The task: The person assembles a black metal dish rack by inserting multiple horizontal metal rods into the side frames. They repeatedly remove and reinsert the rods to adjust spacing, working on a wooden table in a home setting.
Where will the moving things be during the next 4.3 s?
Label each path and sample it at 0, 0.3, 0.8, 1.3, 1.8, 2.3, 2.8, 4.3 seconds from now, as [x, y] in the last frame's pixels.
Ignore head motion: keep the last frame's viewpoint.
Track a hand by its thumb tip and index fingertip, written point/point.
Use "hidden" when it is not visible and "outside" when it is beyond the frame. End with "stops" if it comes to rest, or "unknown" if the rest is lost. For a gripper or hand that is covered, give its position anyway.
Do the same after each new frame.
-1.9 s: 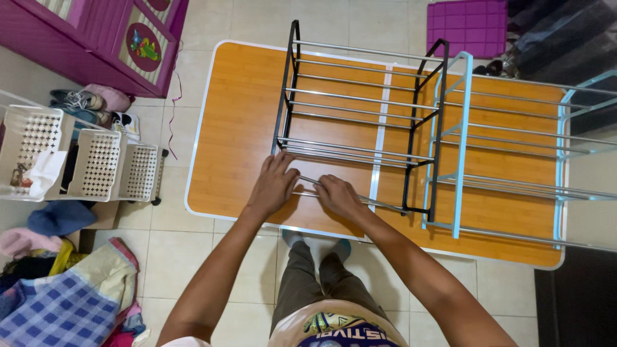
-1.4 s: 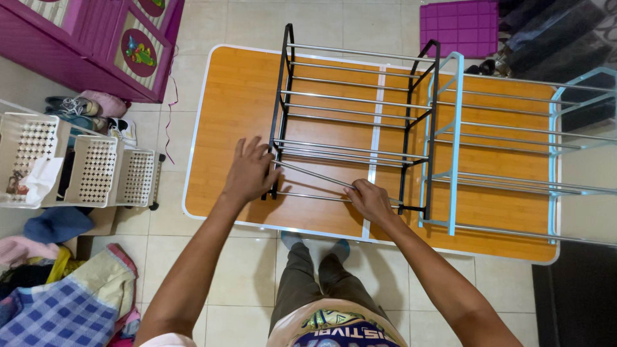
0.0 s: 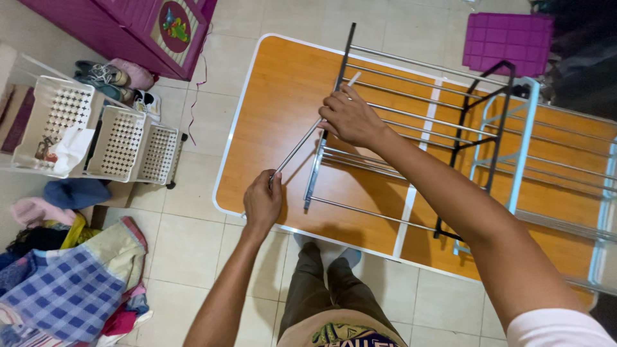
silver metal rod: [313, 128] [292, 124] [304, 129] [303, 125] [304, 126] [295, 130] stops
left hand: [278, 173]/[275, 174] [274, 175]/[275, 170] [290, 166]/[290, 164] [294, 166]/[291, 160] [296, 166]/[289, 159] [291, 165]/[285, 156] [359, 191]/[356, 181] [433, 240]/[432, 236]
right hand: [321, 127]/[326, 115] [295, 117]/[295, 104] [307, 129]/[310, 115] [301, 136]/[304, 119] [294, 117]/[299, 106] [353, 129]/[354, 120] [446, 210]/[446, 202] [471, 228]/[453, 234]

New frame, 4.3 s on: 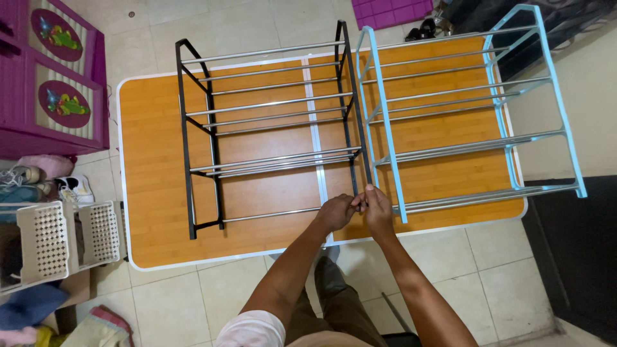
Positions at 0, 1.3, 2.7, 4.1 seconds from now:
left hand: [354, 209]/[353, 206] [328, 206]/[322, 193] [175, 208]/[193, 227] [176, 207]/[194, 224]
right hand: [370, 185]/[359, 198] [361, 196]/[370, 180] [226, 234]/[223, 229] [218, 231]/[227, 228]

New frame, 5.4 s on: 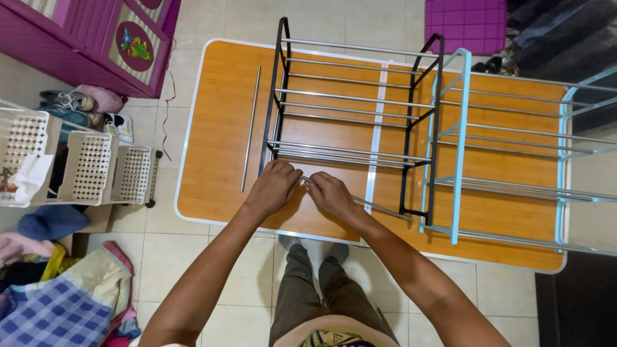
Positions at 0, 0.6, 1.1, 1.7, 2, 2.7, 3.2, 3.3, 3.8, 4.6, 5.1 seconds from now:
silver metal rod: [355, 199] [336, 180] [328, 176] [278, 151] [254, 124] [248, 131] [255, 133] [254, 133] [248, 133] [241, 128] [241, 128]
left hand: [297, 183]/[300, 174] [277, 167]/[270, 152] [307, 171]/[289, 166] [254, 159]/[234, 169] [213, 156]/[205, 168] [230, 175]/[231, 176] [241, 170]/[240, 168] [241, 169]/[239, 167] [237, 166]/[229, 162] [293, 164]/[288, 151] [385, 168]/[381, 157]
right hand: [307, 183]/[310, 183] [348, 189]/[357, 192] [344, 186]/[360, 192] [316, 144]/[325, 138] [265, 115]/[273, 105] [254, 105]/[253, 101] [258, 108]/[257, 100] [257, 109]/[256, 100] [237, 100]/[242, 91] [386, 152]/[391, 142] [445, 173]/[450, 166]

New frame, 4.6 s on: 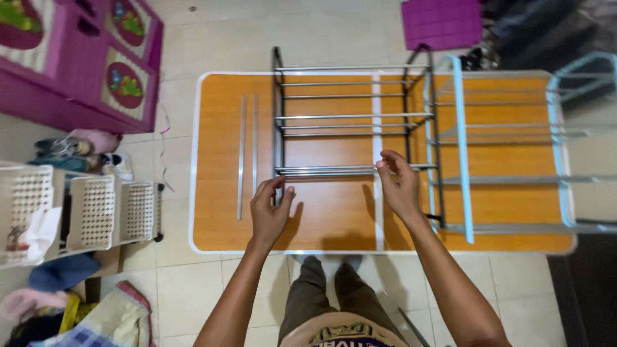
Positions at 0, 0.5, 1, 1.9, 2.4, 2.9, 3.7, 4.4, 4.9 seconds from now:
silver metal rod: [355, 168] [355, 168] [346, 163] [341, 164] [346, 165] [351, 167] [338, 172] [343, 169] [344, 168]
left hand: [291, 189]/[284, 177] [381, 179]/[375, 169] [415, 168]/[409, 154] [425, 166]/[416, 163] [423, 168]/[416, 159] [364, 176]/[358, 163] [252, 172]/[247, 167] [254, 171]/[262, 170] [254, 171]/[263, 173]
right hand: [379, 164]/[383, 153] [440, 174]/[443, 166] [427, 150]/[416, 152] [424, 153]/[410, 163] [436, 152]/[419, 159] [436, 169]/[440, 159] [331, 173]/[335, 159] [263, 170]/[266, 170] [265, 171]/[265, 169]

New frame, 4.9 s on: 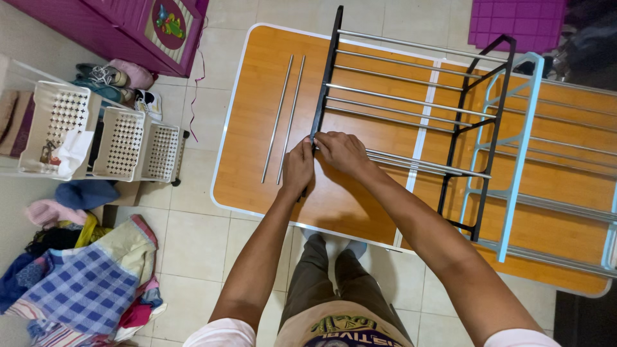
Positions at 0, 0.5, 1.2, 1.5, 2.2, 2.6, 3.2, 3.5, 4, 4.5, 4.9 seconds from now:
silver metal rod: [402, 159] [409, 161] [406, 156] [406, 153] [413, 158] [400, 153] [322, 119] [284, 106] [274, 114] [278, 117] [279, 118]
left hand: [307, 139]/[313, 143] [309, 138]/[314, 140] [314, 143]/[313, 127] [316, 143]/[318, 133] [351, 147]/[345, 127] [364, 150]/[349, 145] [285, 141]/[278, 144] [249, 152]/[248, 147] [255, 159]/[255, 153] [268, 160]/[268, 155] [269, 160]/[265, 154]
right hand: [318, 142]/[317, 140] [318, 142]/[319, 142] [330, 144]/[330, 144] [344, 147]/[344, 143] [436, 167]/[450, 174] [430, 161]/[446, 166] [352, 108]/[363, 102] [300, 91]/[306, 80] [284, 101]/[289, 93] [288, 108]/[287, 100] [285, 104]/[286, 94]

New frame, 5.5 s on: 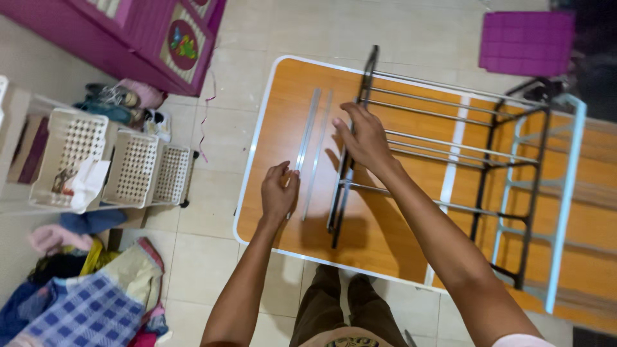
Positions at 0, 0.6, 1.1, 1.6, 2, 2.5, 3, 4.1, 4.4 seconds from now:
silver metal rod: [424, 200] [424, 200] [424, 200] [411, 188] [412, 192] [412, 191] [408, 194] stops
left hand: [296, 172]/[288, 162] [396, 181]/[392, 167] [462, 201]/[460, 187] [488, 211]/[483, 202] [493, 211]/[486, 208] [491, 213]/[478, 210] [481, 210]/[471, 199] [333, 174]/[329, 165] [333, 174]/[331, 169]
right hand: [337, 121]/[343, 109] [498, 198]/[497, 188] [527, 199]/[520, 193] [524, 196]/[501, 205] [521, 197]/[499, 205] [524, 197]/[502, 206] [534, 203]/[525, 201] [396, 181]/[399, 172] [357, 177]/[361, 173]

